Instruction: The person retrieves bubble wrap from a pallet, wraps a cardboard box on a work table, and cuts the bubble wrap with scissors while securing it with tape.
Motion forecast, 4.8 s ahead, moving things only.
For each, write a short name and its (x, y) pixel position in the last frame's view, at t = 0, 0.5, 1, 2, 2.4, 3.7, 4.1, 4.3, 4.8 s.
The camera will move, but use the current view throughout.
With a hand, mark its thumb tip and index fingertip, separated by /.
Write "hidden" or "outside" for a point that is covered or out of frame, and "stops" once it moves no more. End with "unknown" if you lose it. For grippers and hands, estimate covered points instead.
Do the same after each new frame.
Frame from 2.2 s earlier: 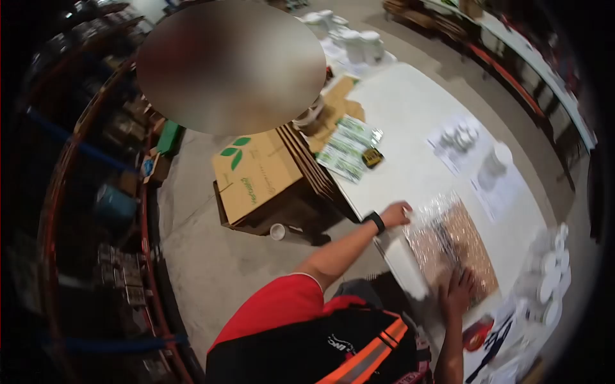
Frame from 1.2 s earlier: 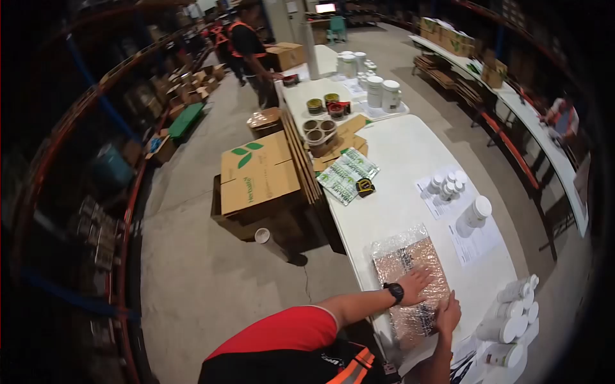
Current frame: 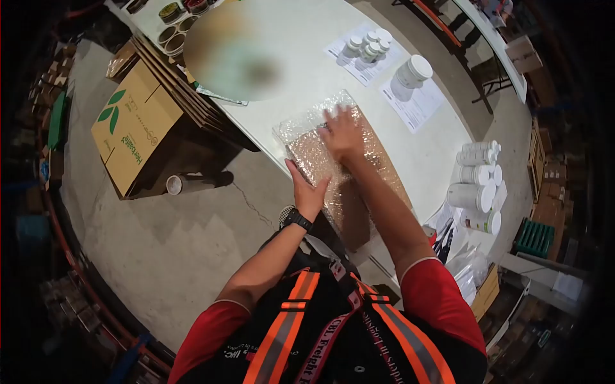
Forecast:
bubble-wrapped cardboard box: (346, 173) (351, 178) (355, 182) (361, 188) (359, 190) (360, 189) (358, 186) (359, 186) (356, 180)
black-handled scissors: (442, 240) (442, 240) (442, 240) (440, 271) (413, 272) (401, 253) (401, 250) (398, 246) (393, 227)
left hand: (329, 177)/(285, 160) (330, 182)/(295, 159) (381, 213)/(372, 184) (377, 261)/(380, 249) (373, 256)/(375, 251) (373, 260)/(376, 255) stops
right hand: (323, 129)/(331, 109) (341, 218)/(346, 194) (436, 258)/(434, 257) (437, 281)/(433, 277) (412, 289)/(411, 284) (402, 265)/(404, 266) (402, 261)/(404, 264) (400, 257)/(402, 260) (391, 229)/(393, 236)

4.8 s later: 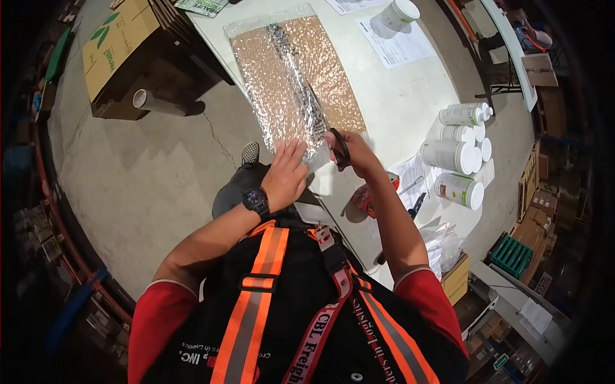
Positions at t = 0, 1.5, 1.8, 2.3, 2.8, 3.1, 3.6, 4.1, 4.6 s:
black-handled scissors: (332, 137) (329, 79) (332, 83) stops
bubble wrap offcut strip: hidden (251, 110) (265, 124) (435, 190) (418, 175) stops
small yellow and black cutter: (399, 190) (399, 190) (399, 190) (399, 190) (399, 190) (434, 179) (218, 65) hidden hidden
left hand: (302, 178)/(301, 170) (256, 130)/(253, 135) (292, 178)/(291, 173) (295, 203)/(300, 199) outside unknown
right hand: (326, 134)/(331, 149) (334, 101)/(345, 93) (307, 140)/(302, 129) (439, 208)/(441, 206) (390, 192)/(394, 196) (421, 184)/(439, 169) (217, 70)/(216, 52) (156, 70)/(161, 59) (283, 87)/(293, 80)

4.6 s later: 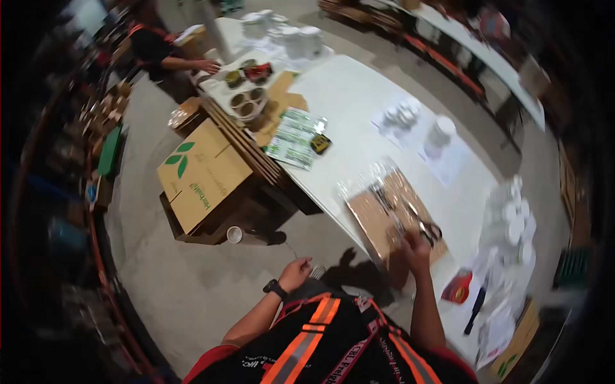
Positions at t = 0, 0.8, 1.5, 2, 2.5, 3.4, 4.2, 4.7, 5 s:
bubble-wrapped cardboard box: (394, 219) (396, 229) (388, 232) (389, 229) (388, 233) stops
black-handled scissors: (423, 225) (431, 223) (432, 290) stops
red tape dispenser: (457, 286) (457, 286) (457, 286) (457, 286) (462, 285) (417, 250) (456, 303) (448, 329) (465, 310)
strip of clear Herbalife tape: hidden hidden hidden hidden hidden (405, 214) (440, 224) (487, 284) (520, 290)
left hand: (309, 269)/(310, 260) (422, 190)/(422, 189) (402, 206)/(417, 207) (415, 211)/(425, 210) (422, 222)/(430, 210) (401, 199)/(397, 207) (414, 158)/(406, 165) (525, 261)/(523, 257) (532, 270)/(533, 262)
right hand: (402, 243)/(405, 235) (416, 225)/(424, 217) (433, 290)/(438, 290) (408, 245)/(423, 233) (452, 286)/(457, 293) (434, 257)/(434, 257) (466, 302)/(466, 308) (462, 330)/(452, 335) (476, 314)/(474, 315)

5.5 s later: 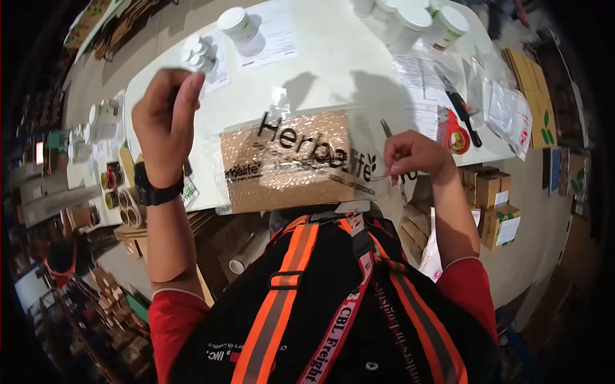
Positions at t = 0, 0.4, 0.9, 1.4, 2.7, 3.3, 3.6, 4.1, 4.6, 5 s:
strip of clear Herbalife tape: (303, 142) (256, 161) (272, 160) (278, 158) (272, 143) (276, 141) (273, 141) (271, 157) (269, 154) (261, 146)
left hand: (199, 78)/(196, 86) (183, 151)/(185, 159) (212, 159)/(213, 169) (222, 156)/(218, 164) (213, 146)/(216, 148) (214, 148)/(219, 152) (216, 150)/(218, 156) (216, 167)/(213, 173) (212, 163)/(212, 169) (206, 158)/(209, 164)
right hand: (395, 170)/(391, 165) (352, 151)/(350, 143) (348, 138)/(350, 129) (347, 139)/(354, 128) (301, 132)/(308, 110) (362, 128)/(353, 134) (347, 131)/(350, 136) (351, 145)/(353, 150) (322, 168)/(317, 181) (283, 145)/(265, 159)

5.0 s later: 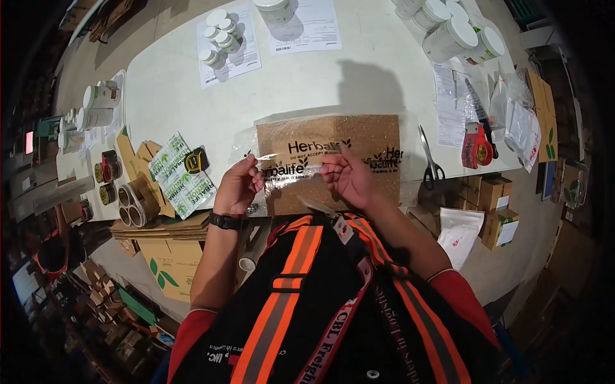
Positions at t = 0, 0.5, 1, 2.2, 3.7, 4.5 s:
left hand: (249, 155)/(252, 162) (274, 150)/(298, 159) (282, 162)/(294, 174) (267, 166)/(281, 180) (270, 171)/(272, 181) (266, 173)/(245, 171)
right hand: (345, 148)/(321, 161) (341, 146)/(323, 161) (387, 153)/(378, 171) (399, 150)/(394, 167) (398, 157)/(404, 167) (396, 156)/(403, 161)

